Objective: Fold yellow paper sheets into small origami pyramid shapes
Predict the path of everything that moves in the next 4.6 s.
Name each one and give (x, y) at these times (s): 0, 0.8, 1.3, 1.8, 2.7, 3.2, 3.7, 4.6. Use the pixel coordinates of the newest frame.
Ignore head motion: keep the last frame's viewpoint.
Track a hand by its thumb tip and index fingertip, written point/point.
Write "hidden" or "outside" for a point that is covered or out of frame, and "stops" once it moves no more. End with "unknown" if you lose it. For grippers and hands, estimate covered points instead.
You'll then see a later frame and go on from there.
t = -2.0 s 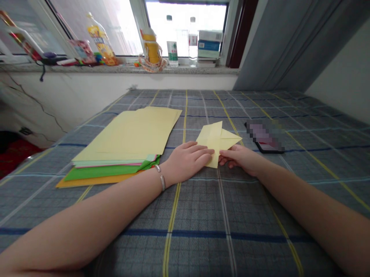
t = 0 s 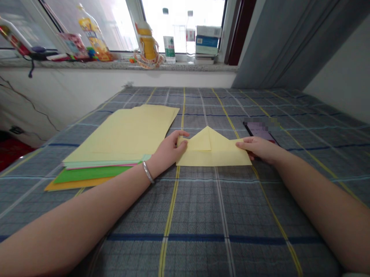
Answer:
left hand: (186, 143)/(188, 138) (190, 151)/(192, 148) (202, 167)/(207, 156) (202, 170)/(207, 158) (199, 153)/(196, 151) (196, 152)/(192, 150) (189, 149)/(186, 150) (205, 168)/(214, 153)
right hand: (233, 145)/(239, 152) (233, 153)/(234, 147) (219, 173)/(209, 157) (220, 163)/(214, 163) (216, 149)/(217, 149) (215, 149)/(217, 149) (215, 149)/(217, 149) (222, 149)/(222, 148)

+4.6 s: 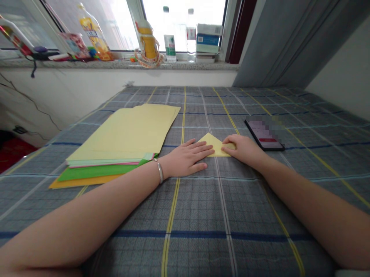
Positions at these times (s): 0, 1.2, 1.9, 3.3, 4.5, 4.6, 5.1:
left hand: (207, 166)/(215, 152) (209, 171)/(218, 154) (208, 170)/(218, 153) (199, 151)/(200, 147) (208, 172)/(218, 154) stops
right hand: (224, 147)/(224, 146) (239, 160)/(248, 159) (242, 158)/(249, 160) (224, 147)/(226, 144) (223, 147)/(224, 147) (225, 147)/(226, 147) (232, 151)/(224, 147)

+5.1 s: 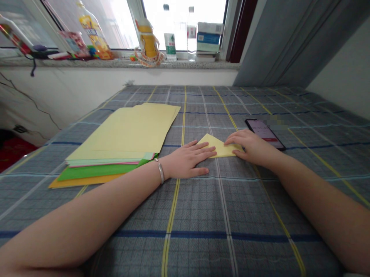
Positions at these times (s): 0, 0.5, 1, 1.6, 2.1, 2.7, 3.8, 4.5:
left hand: (209, 173)/(217, 153) (209, 173)/(214, 156) (208, 173)/(213, 157) (209, 173)/(213, 158) (209, 173)/(214, 158) (209, 172)/(215, 157) (184, 157)/(192, 165) (176, 156)/(181, 165)
right hand: (233, 151)/(225, 147) (222, 157)/(219, 159) (229, 157)/(231, 160) (240, 155)/(241, 160) (248, 155)/(252, 160) (222, 150)/(224, 152) stops

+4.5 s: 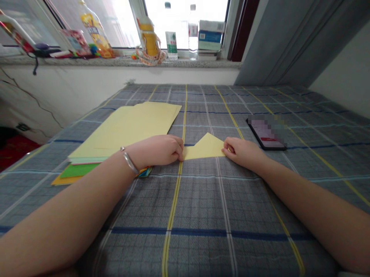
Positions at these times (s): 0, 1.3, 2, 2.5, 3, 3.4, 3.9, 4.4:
left hand: (177, 155)/(182, 164) (191, 151)/(190, 147) (197, 157)/(198, 146) (194, 151)/(197, 144) (192, 150)/(201, 138) (200, 159)/(210, 155) (206, 166)/(212, 160) (195, 150)/(197, 142)
right hand: (224, 149)/(227, 151) (229, 144)/(226, 137) (229, 154)/(223, 145) (225, 161)/(220, 158) (224, 158)/(221, 155) (222, 154)/(222, 156) (220, 157)/(214, 157) (216, 189)/(213, 168)

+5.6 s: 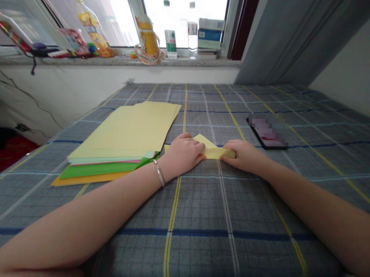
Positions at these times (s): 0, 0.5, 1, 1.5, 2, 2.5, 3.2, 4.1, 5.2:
folded yellow origami paper: (206, 149) (206, 149) (209, 149) (206, 147) (212, 149) (212, 152) (210, 148) (214, 143) (215, 143)
left hand: (206, 157)/(198, 154) (205, 156)/(197, 152) (209, 157)/(209, 146) (206, 160)/(203, 159) (194, 158)/(197, 159) (201, 167)/(206, 162) (201, 154)/(195, 154) (222, 171)/(229, 153) (224, 173)/(234, 160)
right hand: (221, 158)/(223, 157) (217, 156)/(222, 159) (218, 156)/(223, 157) (220, 163)/(218, 165) (242, 156)/(246, 162) (227, 164)/(220, 163) (219, 150)/(222, 151) (238, 155)/(242, 153) (236, 153)/(242, 152)

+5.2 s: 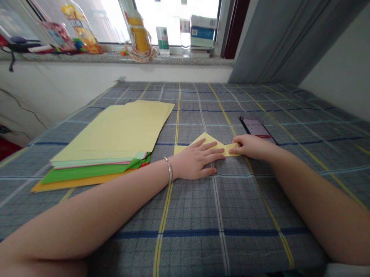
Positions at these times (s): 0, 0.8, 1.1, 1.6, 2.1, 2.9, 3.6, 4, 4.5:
left hand: (216, 172)/(226, 159) (219, 170)/(228, 157) (220, 168)/(230, 158) (218, 168)/(227, 151) (218, 170)/(229, 156) stops
right hand: (229, 152)/(234, 151) (229, 152)/(236, 151) (229, 150)/(236, 151) (230, 151)/(237, 151) (229, 150)/(234, 150) (229, 155)/(235, 153) (233, 155)/(239, 155) (236, 155)/(243, 156) (243, 156)/(246, 157)

